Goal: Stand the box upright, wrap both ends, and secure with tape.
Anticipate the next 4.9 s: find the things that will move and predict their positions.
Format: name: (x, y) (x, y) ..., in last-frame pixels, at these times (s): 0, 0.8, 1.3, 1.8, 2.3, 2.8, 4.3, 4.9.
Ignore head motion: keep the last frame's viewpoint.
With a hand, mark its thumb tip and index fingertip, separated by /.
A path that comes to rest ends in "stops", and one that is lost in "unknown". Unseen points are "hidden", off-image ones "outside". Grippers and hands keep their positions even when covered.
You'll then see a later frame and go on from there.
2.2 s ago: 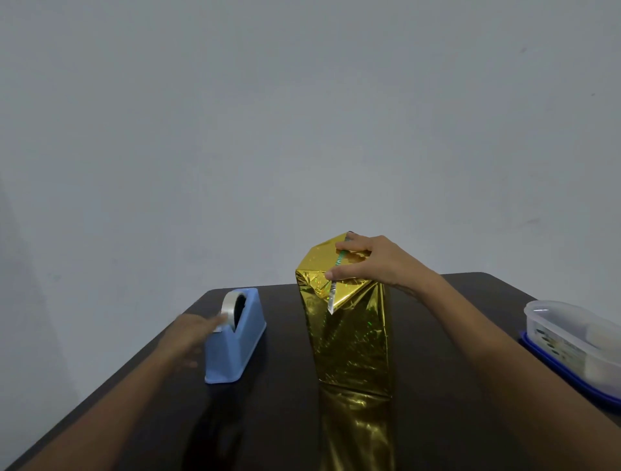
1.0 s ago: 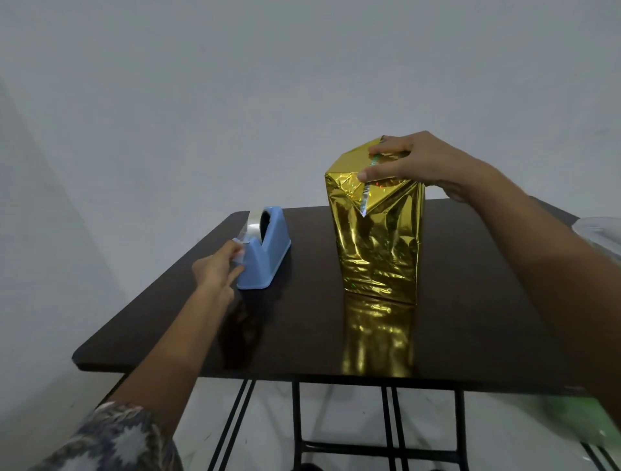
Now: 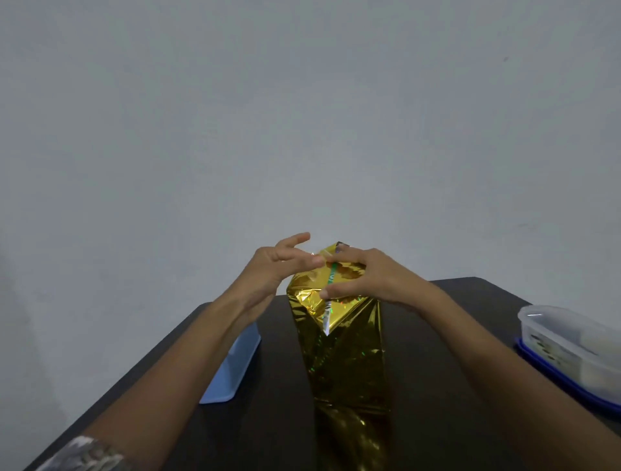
left hand: (322, 260)/(325, 261) (330, 273)/(334, 266) (345, 282)/(333, 281) (315, 262)/(311, 245) (315, 219)/(317, 224) (310, 305)/(309, 281) (334, 247)/(327, 216) (316, 278)/(301, 262)
right hand: (315, 295)/(318, 254) (317, 293)/(320, 252) (318, 295)/(336, 212) (356, 324)/(378, 258) (350, 323)/(385, 262) (357, 320)/(369, 277) (347, 325)/(356, 279) (348, 311)/(358, 268)

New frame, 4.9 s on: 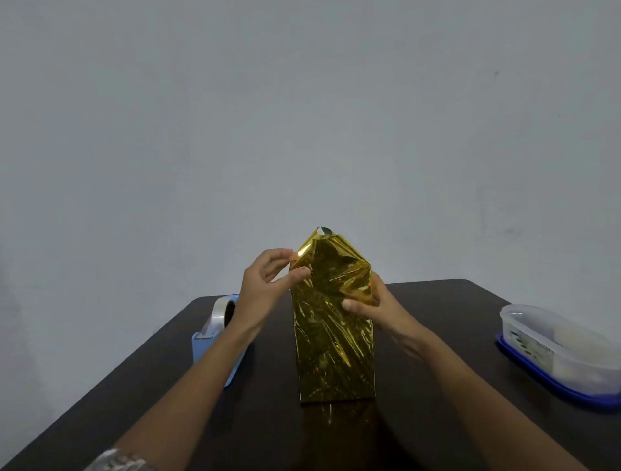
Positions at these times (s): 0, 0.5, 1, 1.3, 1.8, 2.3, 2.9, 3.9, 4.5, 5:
left hand: (312, 270)/(298, 255) (304, 257)/(307, 259) (310, 260)/(310, 256) (310, 256)/(314, 250) (309, 253)/(315, 247) (309, 253)/(318, 257) (310, 258)/(308, 261) (322, 257)/(296, 255) (217, 324)/(202, 338) (213, 324)/(208, 327)
right hand: (341, 301)/(351, 264) (341, 257)/(361, 238) (345, 250)/(348, 251) (349, 249)/(346, 252) (345, 246)/(340, 248) (340, 252)/(358, 245) (342, 258)/(345, 255) (315, 256)/(328, 266) stops

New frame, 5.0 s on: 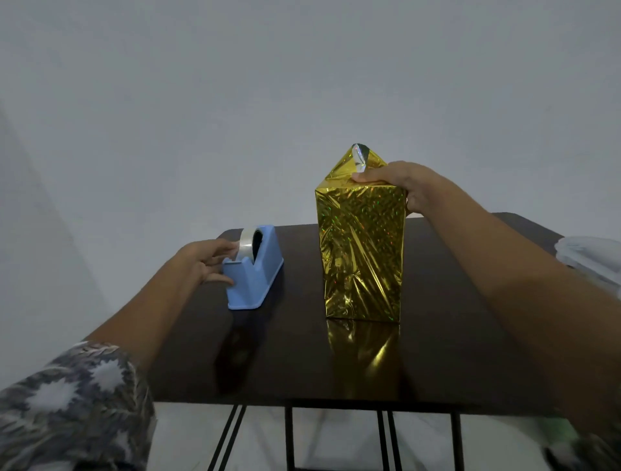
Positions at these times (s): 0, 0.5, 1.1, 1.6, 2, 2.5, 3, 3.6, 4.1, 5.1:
left hand: (241, 252)/(236, 254) (234, 246)/(232, 249) (236, 258)/(236, 274) (238, 275)/(234, 289) (286, 189)/(274, 184) (354, 163)/(333, 174) (349, 177)/(343, 175) (354, 178)/(292, 168) (347, 168)/(334, 188) (239, 245)/(237, 258)
right hand: (347, 181)/(359, 187) (344, 180)/(360, 188) (345, 182)/(358, 188) (347, 182)/(358, 189) (347, 181)/(378, 174) (347, 177)/(385, 168) (350, 178)/(386, 168) (348, 181)/(386, 167) (352, 182)/(389, 166) (279, 186)/(283, 168)

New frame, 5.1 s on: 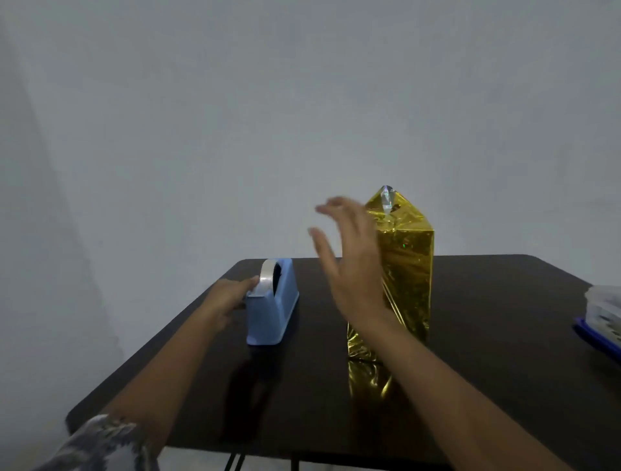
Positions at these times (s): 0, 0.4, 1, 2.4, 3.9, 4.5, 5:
box wrapped in gold foil: (396, 282) (396, 282) (396, 282) (383, 287) (381, 287) (385, 294) (392, 293)
left hand: (262, 278)/(258, 290) (270, 279)/(261, 288) (259, 295)/(257, 310) (400, 204)/(396, 206) (429, 210)/(358, 196) (345, 208)/(350, 208) (401, 247)/(381, 245)
right hand: (314, 225)/(317, 207) (256, 304)/(262, 294) (262, 305)/(269, 288) (389, 245)/(430, 198) (389, 249)/(432, 195) (408, 249)/(454, 200) (442, 225)/(412, 244)

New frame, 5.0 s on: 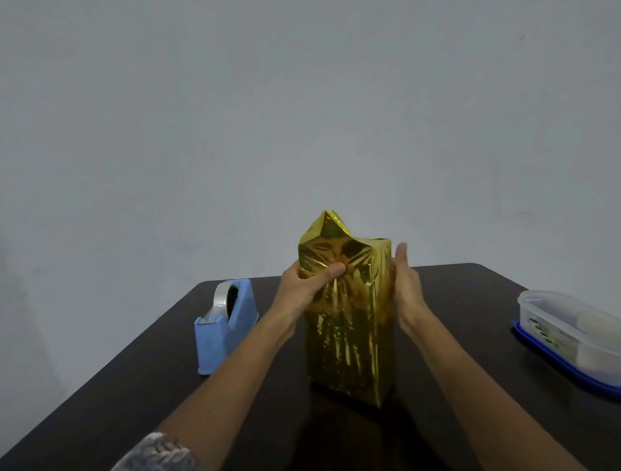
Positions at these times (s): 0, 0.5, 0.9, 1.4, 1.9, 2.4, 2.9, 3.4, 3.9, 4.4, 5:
left hand: (348, 267)/(332, 264) (343, 253)/(315, 243) (355, 241)/(337, 228) (329, 225)/(321, 218) (324, 231)/(324, 235) (331, 238)/(321, 232) (333, 240)/(323, 243) (336, 244)/(321, 244) (231, 292)/(216, 312) (228, 314)/(216, 320) (219, 298)/(214, 305)
right hand: (387, 243)/(362, 261) (367, 264)/(376, 231) (350, 273)/(363, 239) (353, 269)/(363, 238) (353, 236)/(379, 217) (356, 240)/(382, 220) (342, 240)/(358, 236) (340, 242)/(373, 227) (339, 239)/(375, 223) (348, 243)/(384, 218) (351, 243)/(390, 219)

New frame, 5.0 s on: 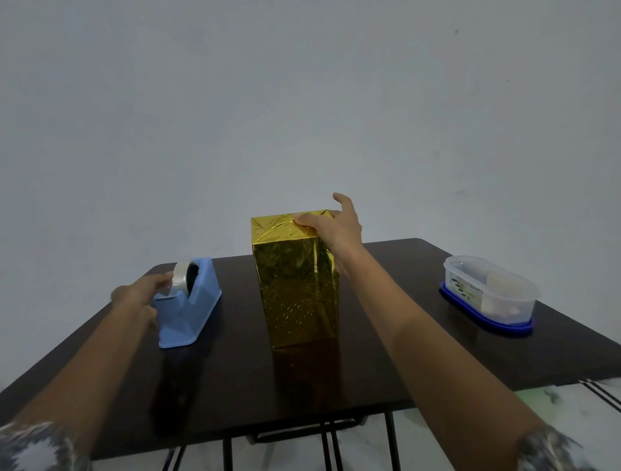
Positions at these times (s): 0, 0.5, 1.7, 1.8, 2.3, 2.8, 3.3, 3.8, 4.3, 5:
strip of clear tape: hidden (173, 281) (171, 283) (171, 288) (170, 294) (163, 318) (214, 274) (289, 209) (295, 214) (297, 217)
left hand: (172, 275)/(167, 283) (179, 277)/(177, 285) (165, 286)/(165, 288) (165, 293)/(162, 293) (168, 295)/(164, 303) (168, 315)/(164, 328) (210, 210)/(213, 209) (298, 204)/(295, 212) (303, 223)/(298, 220) (292, 219)/(294, 216)
right hand: (296, 214)/(333, 194) (295, 211)/(331, 192) (290, 211)/(329, 197) (290, 210)/(329, 197) (289, 212)/(327, 197) (285, 211)/(327, 195) (296, 217)/(320, 192) stops

